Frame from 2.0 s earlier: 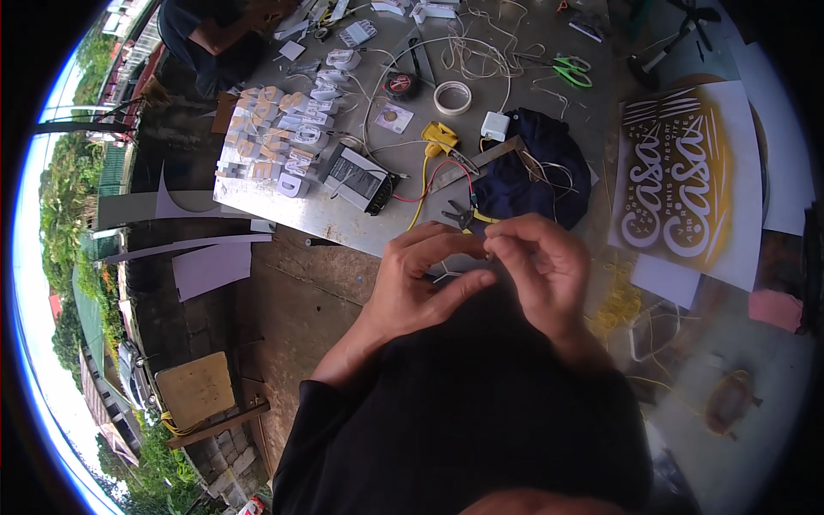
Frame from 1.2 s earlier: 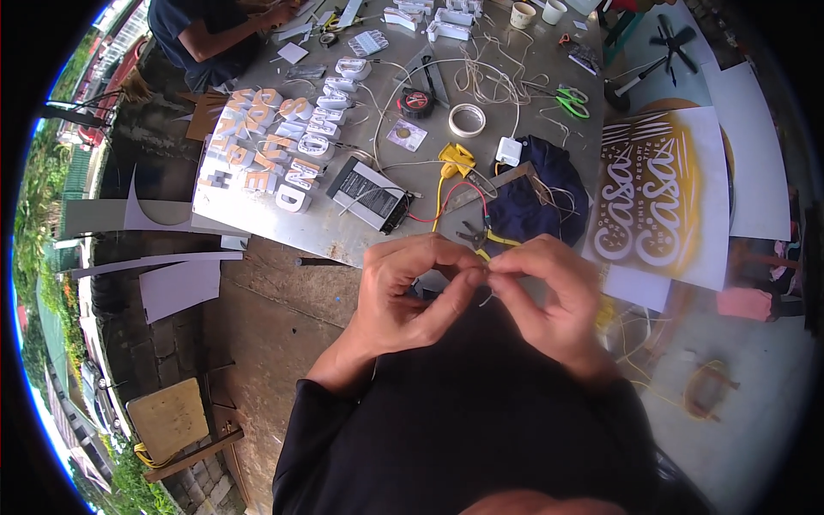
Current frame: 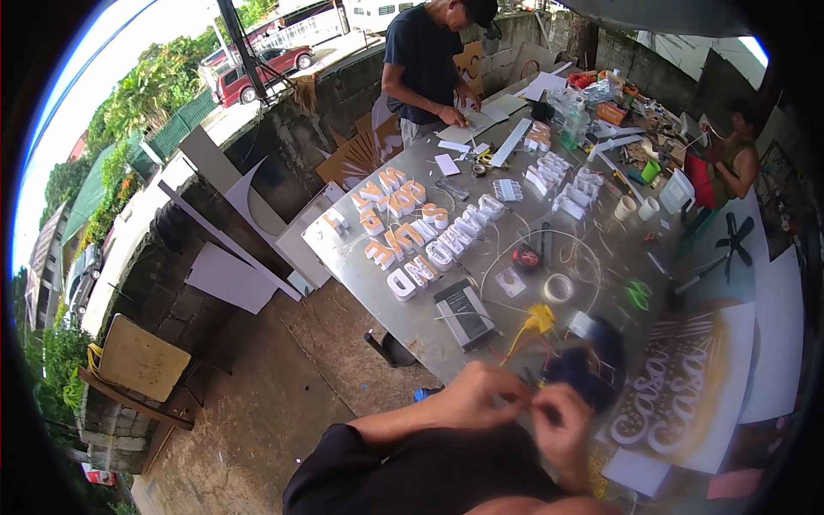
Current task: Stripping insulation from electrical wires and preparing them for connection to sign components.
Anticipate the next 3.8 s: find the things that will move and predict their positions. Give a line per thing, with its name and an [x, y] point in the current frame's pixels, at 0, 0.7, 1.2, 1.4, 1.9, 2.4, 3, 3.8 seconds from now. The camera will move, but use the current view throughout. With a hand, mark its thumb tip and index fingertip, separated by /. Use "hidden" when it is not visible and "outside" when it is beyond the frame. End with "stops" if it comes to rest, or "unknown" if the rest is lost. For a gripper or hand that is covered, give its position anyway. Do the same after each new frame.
short white two-strand wire: [528, 400] [524, 401] [510, 401] [502, 407] [499, 403] [499, 374] [508, 370] [511, 365]
left hand: [521, 403]/[528, 398] [517, 410]/[520, 402] [501, 406]/[506, 398] [495, 411]/[502, 403] [490, 409]/[495, 404] [500, 381]/[498, 374] [508, 379]/[508, 372] [506, 366]/[515, 359]
right hand: [535, 404]/[541, 400] [526, 409]/[534, 405] [512, 406]/[515, 402] [505, 413]/[508, 408] [502, 417]/[501, 408] [510, 388]/[512, 378] [519, 386]/[519, 376] [519, 373]/[523, 365]

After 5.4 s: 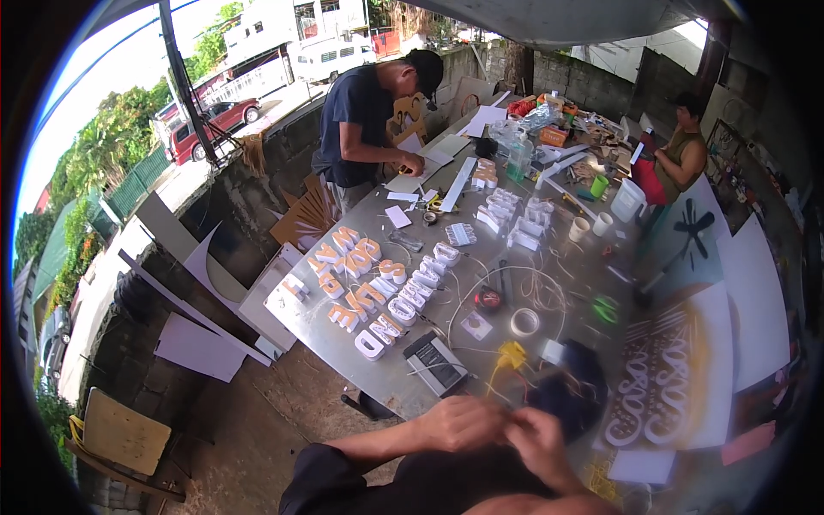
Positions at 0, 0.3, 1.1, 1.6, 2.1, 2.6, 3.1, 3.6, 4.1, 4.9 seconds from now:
left hand: [497, 425]/[499, 414] [499, 427]/[508, 415] [491, 430]/[505, 418] [494, 429]/[502, 416] [493, 429]/[498, 415] [485, 419]/[488, 410] [497, 414]/[504, 404] [497, 417]/[501, 407] [496, 420]/[503, 411] [487, 411]/[487, 405]

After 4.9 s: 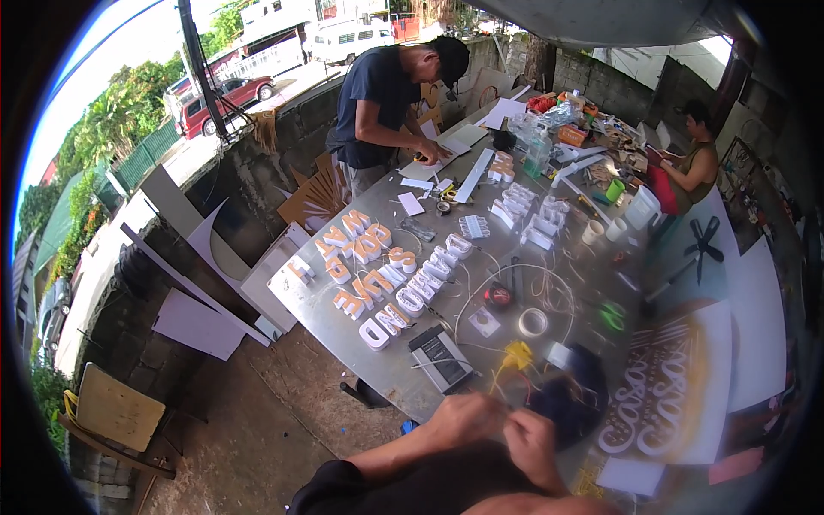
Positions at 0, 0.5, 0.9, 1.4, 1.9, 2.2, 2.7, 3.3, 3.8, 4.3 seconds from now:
short white two-strand wire: [505, 415] [508, 414] [521, 414] [528, 428] [535, 435] [538, 435] [530, 443] [562, 429] [569, 426] [576, 428]
left hand: [493, 416]/[494, 410] [509, 408]/[518, 406] [515, 416]/[518, 414] [529, 411]/[531, 419] [529, 418]/[533, 424] [541, 430]/[540, 433] [536, 418]/[538, 420] [566, 399]/[571, 399] [575, 403]/[570, 407] [578, 418]/[574, 426]
right hand: [512, 422]/[510, 425] [514, 413]/[506, 426] [531, 414]/[534, 413] [547, 425]/[547, 421] [553, 433]/[553, 431] [556, 427]/[553, 427] [652, 440]/[649, 429] [644, 450]/[642, 434] [566, 453]/[561, 446] [583, 424]/[585, 418]

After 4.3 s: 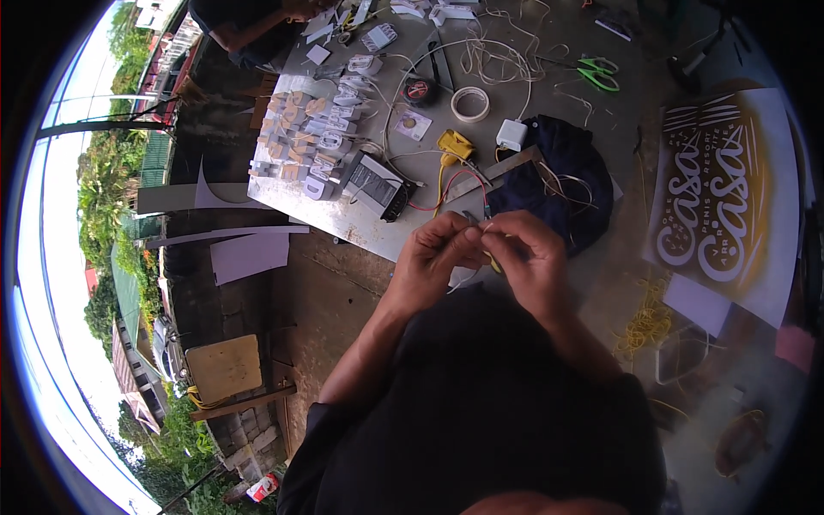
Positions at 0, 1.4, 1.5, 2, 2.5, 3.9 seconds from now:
short white two-strand wire: [474, 245] [472, 223] [471, 226] [422, 243] [423, 245] [410, 216]
left hand: [473, 230]/[479, 240] [474, 229]/[477, 223] [467, 227]/[470, 225] [423, 239]/[427, 238] [421, 239]/[429, 240] [405, 205]/[415, 181]
right hand: [488, 238]/[490, 228] [488, 214]/[481, 213] [487, 221]/[483, 215] [498, 378]/[501, 380] [470, 450]/[505, 445] [411, 250]/[414, 229]

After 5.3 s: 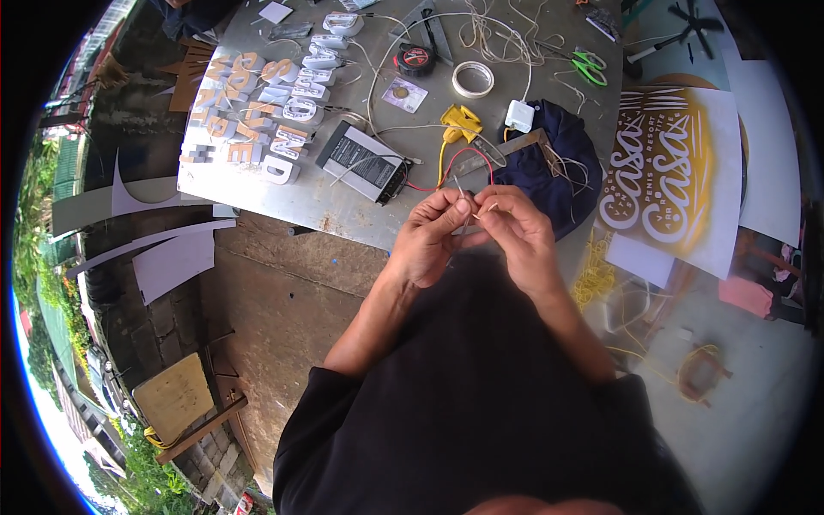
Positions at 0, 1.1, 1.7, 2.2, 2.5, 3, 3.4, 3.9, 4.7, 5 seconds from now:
short white two-strand wire: [469, 212] [445, 219] [453, 223] [417, 198] [405, 203] [353, 238] [342, 239] [358, 225] [359, 218] [361, 214]
yellow-handled wire stripper: [485, 210] [485, 210] [485, 210] [505, 213] [482, 231] [435, 257] [420, 258] [431, 240] [422, 238] [419, 233]
left hand: [463, 199]/[471, 203] [451, 216]/[450, 222] [454, 222]/[454, 222] [414, 194]/[419, 195] [399, 199]/[406, 194] [350, 241]/[358, 232] [333, 244]/[337, 233] [347, 227]/[350, 224] [376, 229]/[363, 212] [371, 221]/[362, 211]
right hand: [488, 212]/[482, 205] [552, 447]/[532, 439] [483, 237]/[494, 216] [496, 235]/[508, 216] [471, 260]/[495, 203] [450, 286]/[458, 208] [438, 289]/[436, 209] [432, 269]/[436, 213] [413, 264]/[421, 223] [413, 258]/[421, 216]

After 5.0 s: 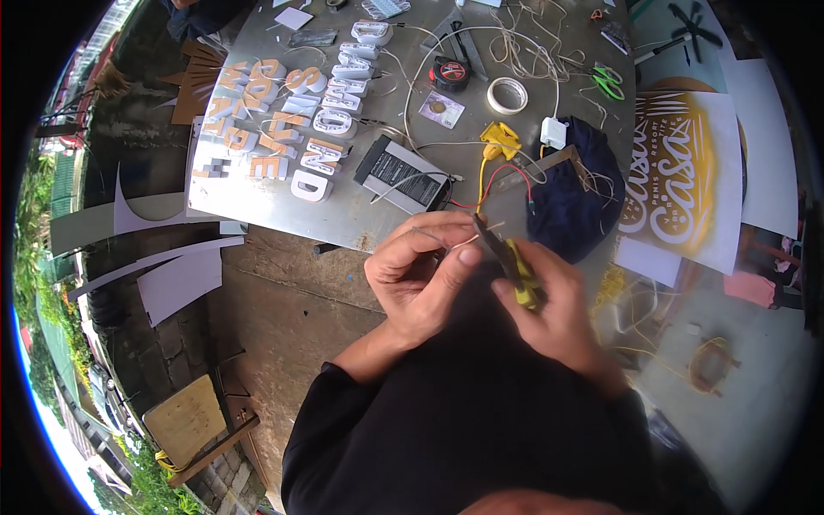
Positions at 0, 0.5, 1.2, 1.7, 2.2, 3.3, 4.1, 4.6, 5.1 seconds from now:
short white two-strand wire: [463, 243] [464, 235] [455, 234] [451, 229] [459, 224] [455, 225] stops
yellow-handled wire stripper: [507, 259] [504, 253] [502, 247] stops
left hand: [474, 251]/[466, 241] [468, 241]/[459, 237] [468, 246]/[462, 226] [435, 230]/[466, 210] [465, 227]/[464, 220] [462, 229]/[452, 228] [461, 231]/[452, 227] [461, 231]/[453, 227] [460, 231]/[458, 222]

